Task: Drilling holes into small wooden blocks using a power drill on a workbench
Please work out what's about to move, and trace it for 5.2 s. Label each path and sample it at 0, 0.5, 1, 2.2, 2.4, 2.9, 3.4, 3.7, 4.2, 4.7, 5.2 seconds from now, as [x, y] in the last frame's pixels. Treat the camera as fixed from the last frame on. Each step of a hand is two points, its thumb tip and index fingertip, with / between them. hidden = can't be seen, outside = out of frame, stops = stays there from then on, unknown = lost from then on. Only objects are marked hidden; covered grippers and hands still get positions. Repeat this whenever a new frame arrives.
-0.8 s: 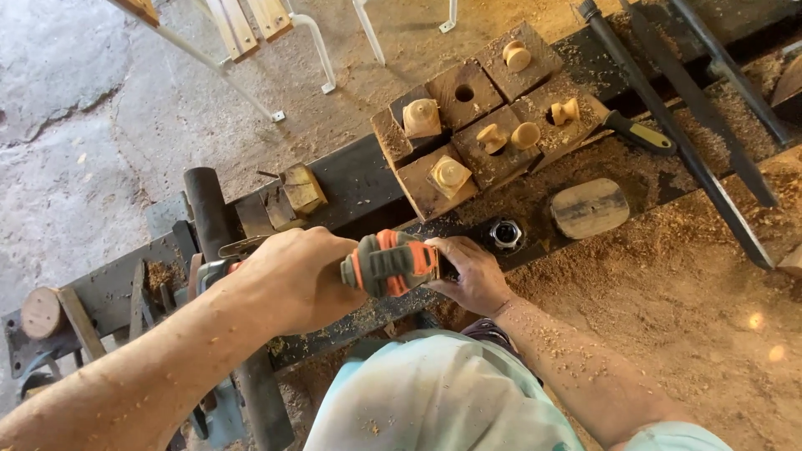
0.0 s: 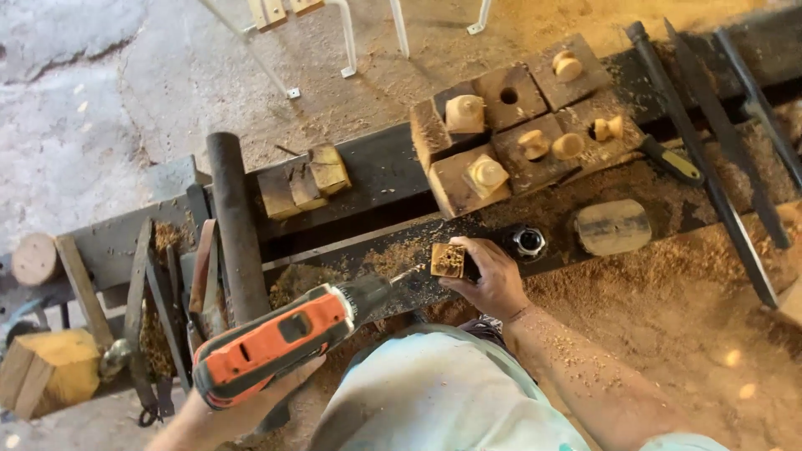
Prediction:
orange and black cordless drill: [286, 336] [267, 404] [299, 446] outside outside [297, 443] [284, 450] [289, 450] outside outside outside
small wooden block: [447, 261] [433, 274] [404, 312] [384, 343] [384, 342] [379, 330] [414, 304] [416, 320] [404, 330] [412, 346] [407, 360]
left hand: [310, 364]/[306, 334] [283, 409]/[299, 388] [293, 438]/[304, 410] outside/[309, 433] outside/[298, 434] [298, 442]/[309, 426] outside/[303, 429] outside/[300, 426] outside/[300, 435] outside outside/[302, 437]
right hand: [441, 279]/[453, 240] [429, 294]/[430, 257] [413, 312]/[395, 293] [391, 361]/[370, 328] [391, 361]/[372, 325] [384, 342]/[367, 314] [427, 314]/[395, 314] [424, 331]/[400, 298] [409, 354]/[391, 308] [419, 375]/[390, 315] [420, 320]/[405, 343]

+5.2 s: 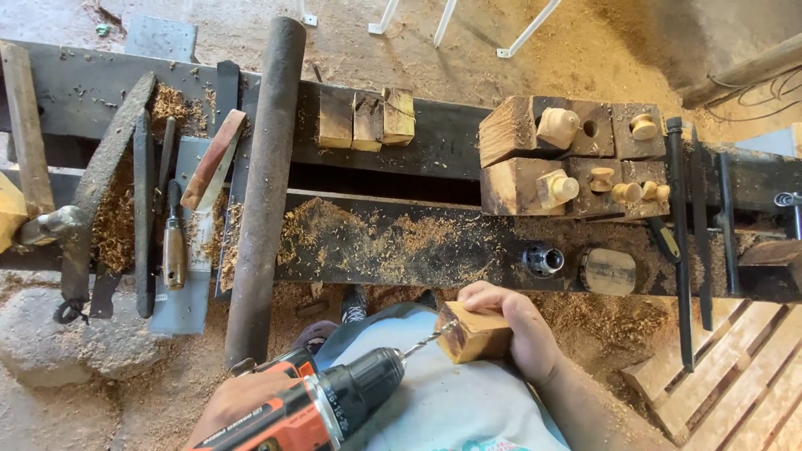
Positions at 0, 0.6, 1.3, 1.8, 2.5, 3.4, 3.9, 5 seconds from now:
orange and black cordless drill: [305, 411] [307, 416] [313, 404] [352, 364] [369, 363] [369, 381] [370, 385] [341, 255]
small wooden block: [474, 332] [477, 334] [480, 320] [537, 274] [542, 272] [530, 278] [537, 289] [577, 337]
left hand: [300, 432]/[316, 380] [302, 422]/[315, 392] [310, 403]/[320, 389] [353, 380]/[357, 336] [369, 373]/[369, 351] [372, 375]/[373, 365] [370, 381]/[369, 368] [344, 278]/[358, 232]
right hand: [508, 298]/[468, 315] [488, 294]/[474, 312] [489, 282]/[478, 300] [556, 240]/[535, 254] [552, 236]/[533, 251] [538, 239]/[519, 257] [549, 246]/[535, 263] [608, 314]/[570, 318]

